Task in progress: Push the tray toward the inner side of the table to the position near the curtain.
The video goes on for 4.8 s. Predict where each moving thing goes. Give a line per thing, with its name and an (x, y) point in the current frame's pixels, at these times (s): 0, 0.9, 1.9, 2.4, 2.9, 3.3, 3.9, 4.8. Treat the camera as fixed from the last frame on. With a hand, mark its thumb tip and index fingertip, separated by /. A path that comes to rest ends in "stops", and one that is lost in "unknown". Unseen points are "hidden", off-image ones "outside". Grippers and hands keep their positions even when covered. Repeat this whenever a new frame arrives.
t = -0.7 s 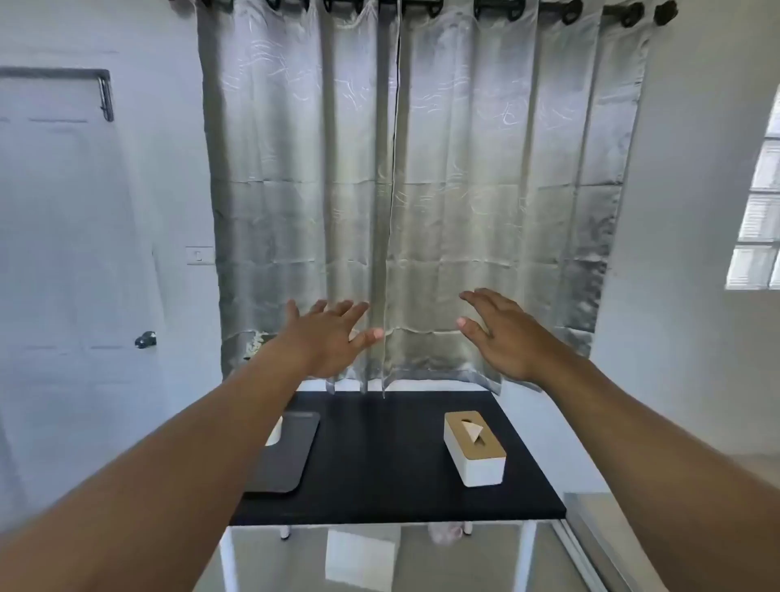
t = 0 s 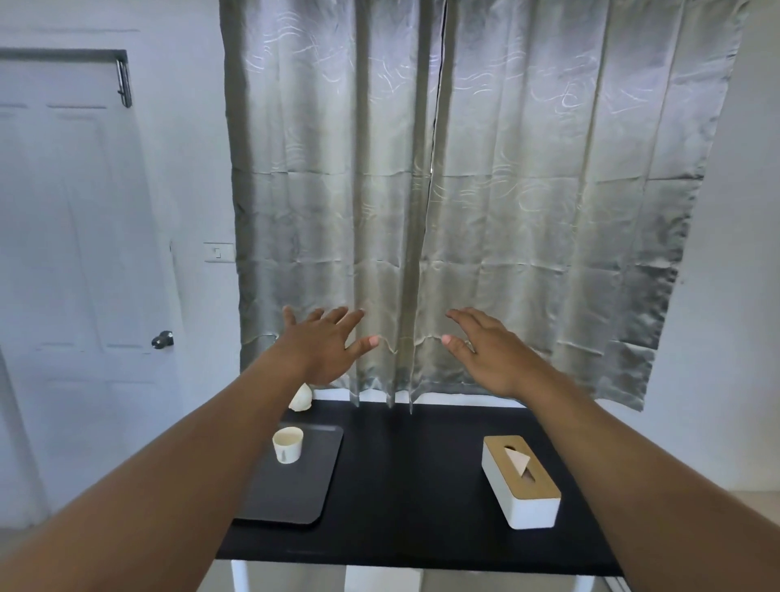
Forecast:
dark gray tray with a cup: (288, 474) (288, 474) (288, 474) (288, 474) (284, 474) (299, 470) (332, 459) (344, 435)
left hand: (377, 338)/(363, 308) (325, 351)/(315, 339) (276, 437)/(277, 424) (236, 479)/(236, 464) (225, 480)/(222, 488) (239, 470)/(241, 475) (275, 463)/(280, 473) (300, 437)/(303, 443)
right hand: (447, 336)/(447, 309) (357, 348)/(363, 335) (333, 423)/(340, 411) (305, 468)/(323, 460) (310, 485)/(326, 484) (330, 482)/(344, 483) (370, 462)/(377, 468) (382, 437)/(388, 440)

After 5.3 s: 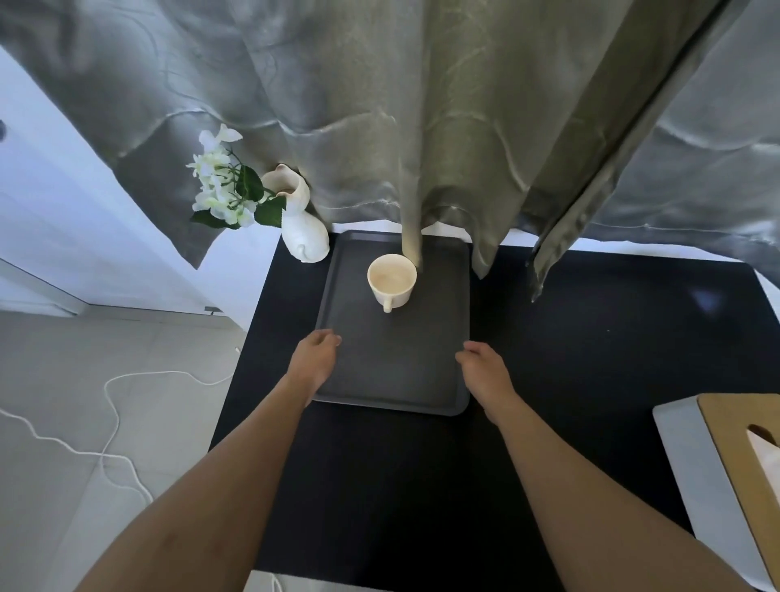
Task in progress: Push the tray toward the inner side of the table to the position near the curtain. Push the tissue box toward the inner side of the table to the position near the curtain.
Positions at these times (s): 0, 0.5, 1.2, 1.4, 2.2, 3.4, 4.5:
white tissue box with wooden lid: (731, 480) (731, 480) (731, 480) (748, 486) (722, 466) (599, 281) (592, 260)
left hand: (333, 338)/(336, 335) (409, 369)/(411, 387) (701, 422)/(686, 402) (773, 436)/(745, 390) (748, 420)/(712, 386) (579, 255)/(550, 263) (577, 240)/(544, 244)
right hand: (460, 354)/(465, 342) (518, 401)/(503, 405) outside outside outside (669, 268)/(674, 278) (664, 247)/(664, 262)

